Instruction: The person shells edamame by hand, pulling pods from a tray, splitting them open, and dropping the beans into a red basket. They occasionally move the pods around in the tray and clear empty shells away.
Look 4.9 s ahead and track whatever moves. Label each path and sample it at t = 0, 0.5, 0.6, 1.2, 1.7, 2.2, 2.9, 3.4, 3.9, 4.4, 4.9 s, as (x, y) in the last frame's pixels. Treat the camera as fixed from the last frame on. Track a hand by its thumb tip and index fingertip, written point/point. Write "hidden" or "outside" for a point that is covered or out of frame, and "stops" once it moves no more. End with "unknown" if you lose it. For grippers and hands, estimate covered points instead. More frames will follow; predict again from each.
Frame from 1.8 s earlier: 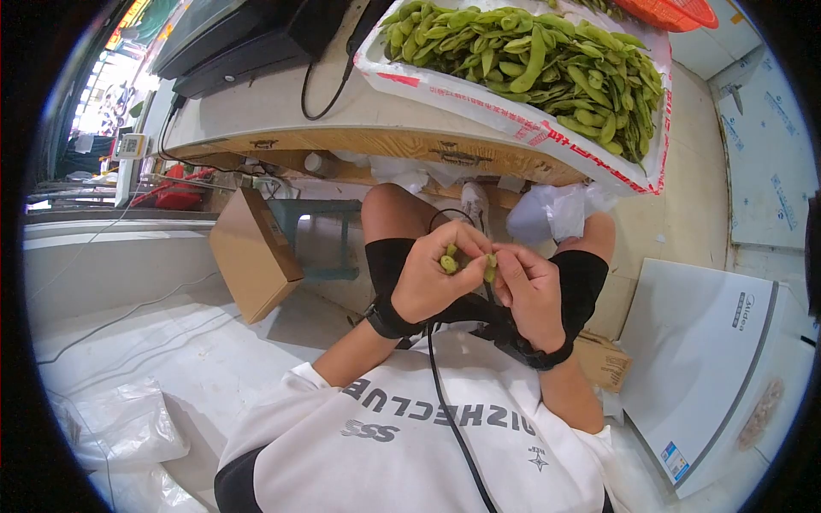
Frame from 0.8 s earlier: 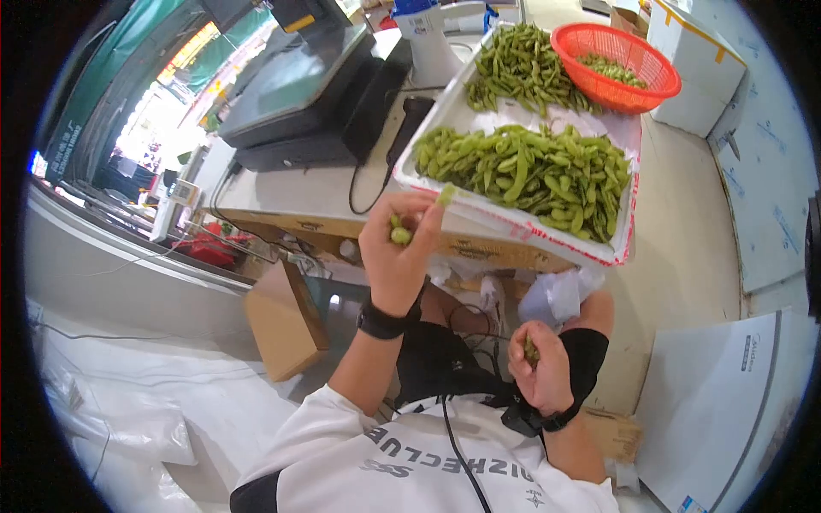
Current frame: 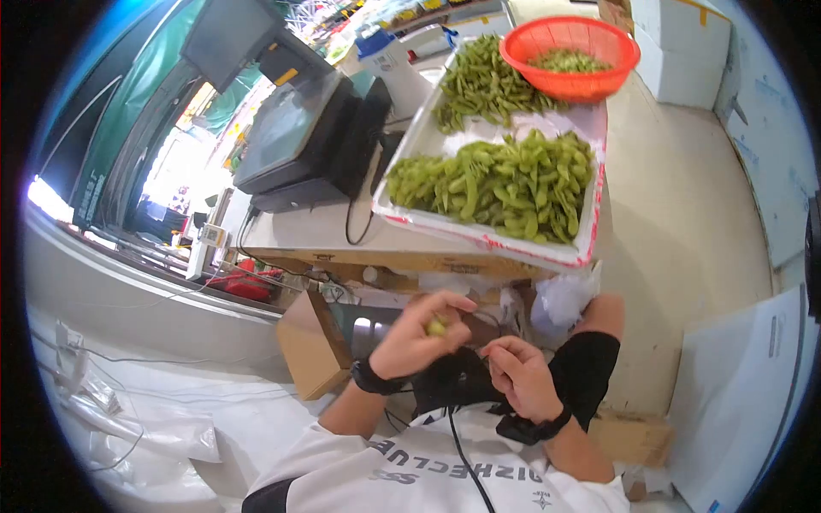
small bunch of edamame pods: (437, 326) (461, 397) (456, 398) (462, 412) (447, 364) (428, 338) hidden hidden (448, 327) (452, 323) (372, 260)
handful of shelled edamame beans: (505, 379) (509, 392) (511, 396) (524, 417) (511, 366) hidden hidden hidden hidden hidden (481, 316)
green edamame pod: hidden (475, 397) (486, 398) (511, 394) (492, 345) (464, 324) (478, 342) (481, 344) (468, 302) (478, 296) (397, 228)
left hand: (465, 330)/(472, 307) (484, 406)/(499, 374) (480, 410)/(495, 393) (492, 407)/(494, 397) (477, 363)/(479, 352) (449, 339)/(453, 336) (452, 369)/(457, 360) (462, 354)/(467, 350) (460, 317)/(456, 307) (464, 311)/(459, 297) (386, 240)/(383, 234)
right hand: (495, 350)/(485, 353) (487, 388)/(484, 386) (510, 390)/(503, 392) (500, 409)/(501, 401) (493, 359)/(490, 355) (470, 335)/(470, 339) (501, 346)/(502, 348) (493, 350)/(491, 354) (465, 308)/(470, 310) (473, 307)/(473, 299) (483, 298)/(468, 304)

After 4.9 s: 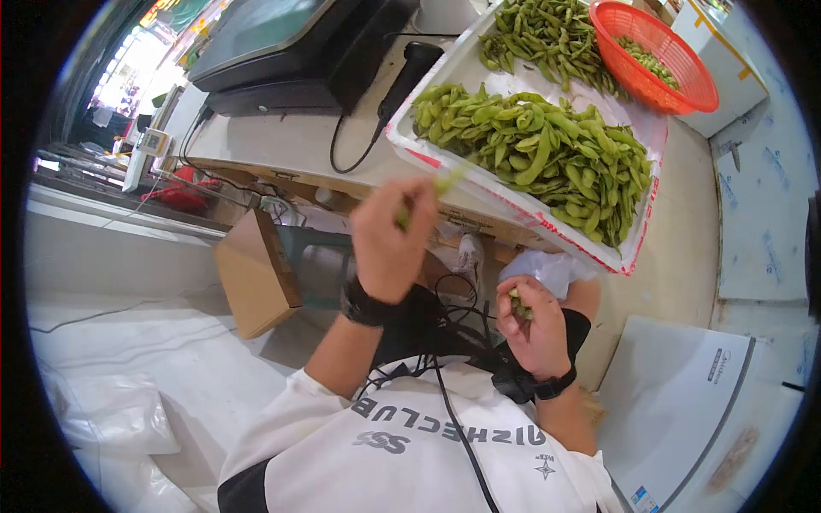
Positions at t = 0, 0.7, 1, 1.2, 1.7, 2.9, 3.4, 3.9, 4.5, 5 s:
small bunch of edamame pods: (403, 217) (401, 111) hidden hidden hidden hidden hidden hidden hidden hidden
handful of shelled edamame beans: (520, 307) (537, 331) (517, 327) (510, 328) (529, 315) (517, 375) (503, 411) (488, 404) (480, 403) hidden
green edamame pod: hidden hidden hidden hidden (504, 297) (499, 359) (485, 397) (473, 392) (475, 391) (482, 394)
left hand: (428, 194)/(424, 183) (434, 91)/(437, 95) (495, 280)/(506, 275) (490, 290)/(503, 299) (494, 306)/(495, 295) (487, 365)/(481, 362) (475, 412)/(473, 401) (462, 394)/(462, 390) (466, 392)/(466, 387) (465, 397)/(468, 389)
right hand: (524, 285)/(505, 288) (547, 306)/(529, 315) (484, 326)/(488, 314) (477, 325)/(481, 317) (514, 308)/(508, 304) (497, 368)/(500, 370) (484, 409)/(485, 408) (473, 400)/(475, 401) (483, 389)/(472, 388) (472, 397)/(475, 394)

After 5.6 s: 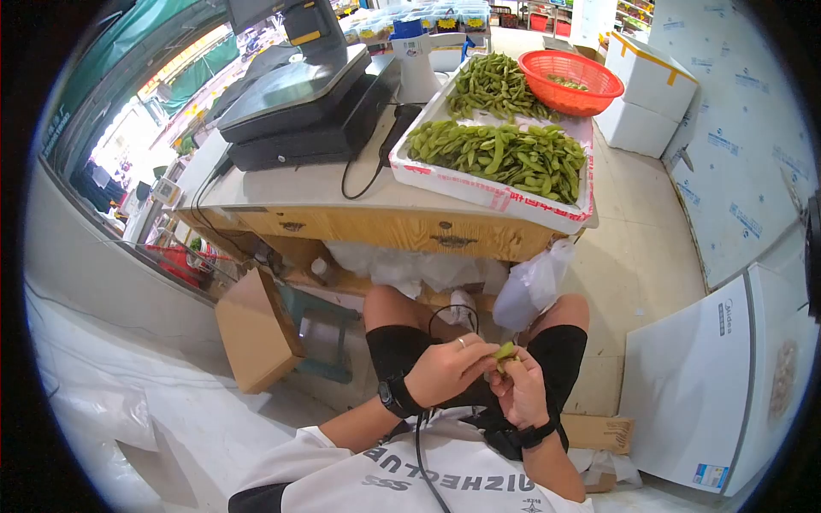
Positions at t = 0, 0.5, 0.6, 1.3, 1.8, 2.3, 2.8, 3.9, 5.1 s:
handful of shelled edamame beans: hidden (507, 377) (511, 381) (504, 374) (514, 373) (523, 371) (522, 371) (516, 374) (591, 65)
green edamame pod: (504, 351) (494, 116) hidden hidden hidden hidden hidden hidden hidden
green edamame pod: hidden hidden hidden hidden (491, 355) (502, 361) (502, 358) (491, 328) hidden
left hand: (490, 363)/(495, 347) (490, 119)/(483, 116) (492, 121)/(482, 118) (515, 391)/(510, 338) (489, 364)/(494, 349) (492, 367)/(500, 358) (496, 363)/(499, 352) (481, 331)/(488, 320) (432, 251)/(443, 246)
right hand: (505, 360)/(502, 356) (511, 357)/(499, 363) (512, 359)/(503, 363) (488, 368)/(482, 361) (505, 358)/(498, 354) (508, 361)/(505, 364) (506, 361)/(505, 364) (518, 349)/(508, 356) (577, 37)/(578, 52)

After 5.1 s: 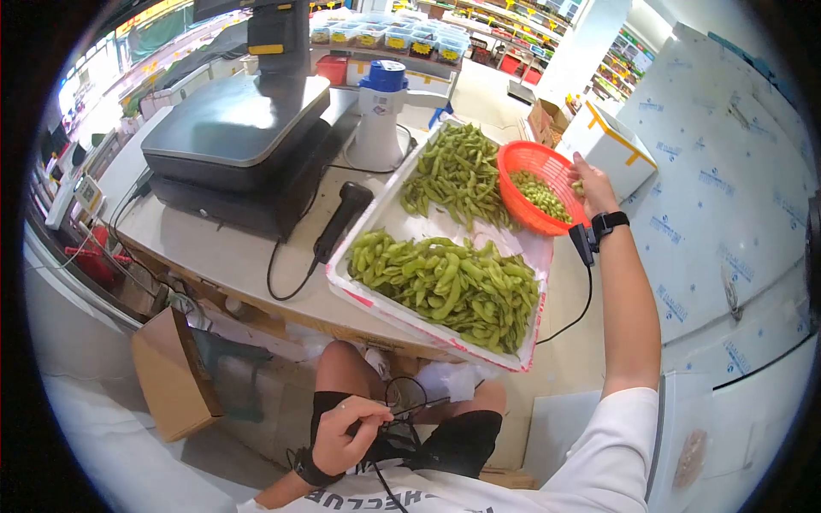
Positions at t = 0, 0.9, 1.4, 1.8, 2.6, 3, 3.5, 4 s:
handful of edamame pods: hidden hidden hidden hidden (457, 163) (464, 159) (473, 157) (473, 196)
left hand: (374, 417)/(385, 413) (332, 392)/(341, 387) (329, 392)/(339, 387) (336, 394)/(344, 389) (333, 397)/(343, 393) (335, 404)/(343, 396) (338, 406)/(348, 402) (361, 387)/(358, 352)
right hand: (578, 154)/(569, 165) (413, 210)/(426, 172) (416, 209)/(425, 174) (425, 204)/(427, 177) (445, 167)/(447, 159) (455, 152)/(457, 147) (467, 142)/(468, 142) (480, 178)/(473, 174)

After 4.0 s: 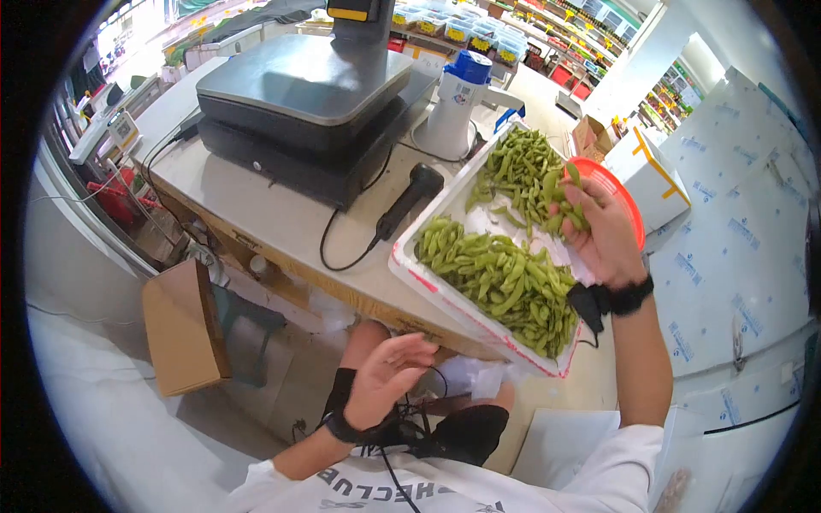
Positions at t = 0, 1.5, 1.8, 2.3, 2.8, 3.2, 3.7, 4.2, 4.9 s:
handful of edamame pods: (562, 205) (439, 402) (446, 401) (452, 409) (435, 405) (435, 399) (442, 413) (443, 408) (445, 406)
green edamame pod: hidden (461, 384) (468, 376) (476, 378) (455, 390) (493, 384) (478, 409) stops
left hand: (417, 373)/(419, 337) (412, 374)/(438, 366) (426, 375)/(453, 368) (431, 379)/(456, 368) (432, 371)/(453, 368) (433, 369)/(442, 372) (470, 418)/(468, 411) (469, 409)/(465, 404) (469, 412)/(463, 414)
right hand: (573, 190)/(565, 184) (466, 400)/(456, 383) (472, 394)/(462, 377) (477, 394)/(472, 377) (454, 403)/(454, 386) (491, 399)/(489, 380) (481, 425)/(478, 407) (480, 417)/(470, 408) (481, 416)/(473, 419)

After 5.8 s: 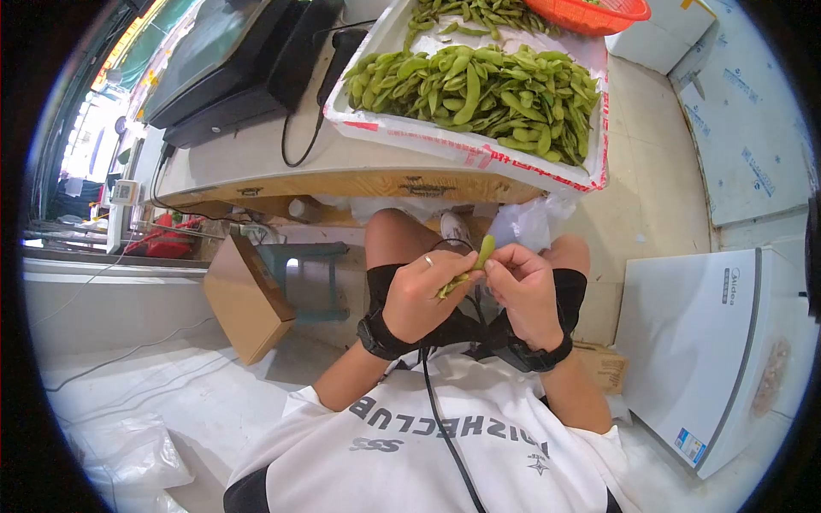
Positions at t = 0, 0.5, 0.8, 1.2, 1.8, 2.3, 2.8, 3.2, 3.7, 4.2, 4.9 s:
handful of edamame pods: (450, 285) (429, 275) (426, 277) (437, 281) (426, 285) (422, 274) (418, 273) (427, 270) (429, 265) (431, 267) (397, 266)
green edamame pod: (485, 251) (480, 256) (478, 256) (475, 256) (470, 268) (472, 292) (466, 297) (469, 290) (469, 283) (464, 282) (544, 55)
left hand: (473, 276)/(473, 257) (459, 263)/(468, 263) (457, 270)/(464, 267) (461, 268)/(462, 260) (458, 274)/(459, 261) (443, 270)/(456, 271) (449, 269)/(457, 272) (454, 265)/(463, 267) (456, 266)/(462, 260) (457, 266)/(462, 261) (428, 262)/(439, 256)
right hand: (490, 262)/(485, 264) (482, 265)/(479, 265) (468, 271)/(468, 270) (484, 267)/(473, 263) (475, 274)/(469, 274) (475, 283)/(480, 294) (471, 283)/(469, 291) (472, 275)/(470, 286) (474, 271)/(474, 279) (479, 275)/(469, 283) (553, 65)/(551, 81)

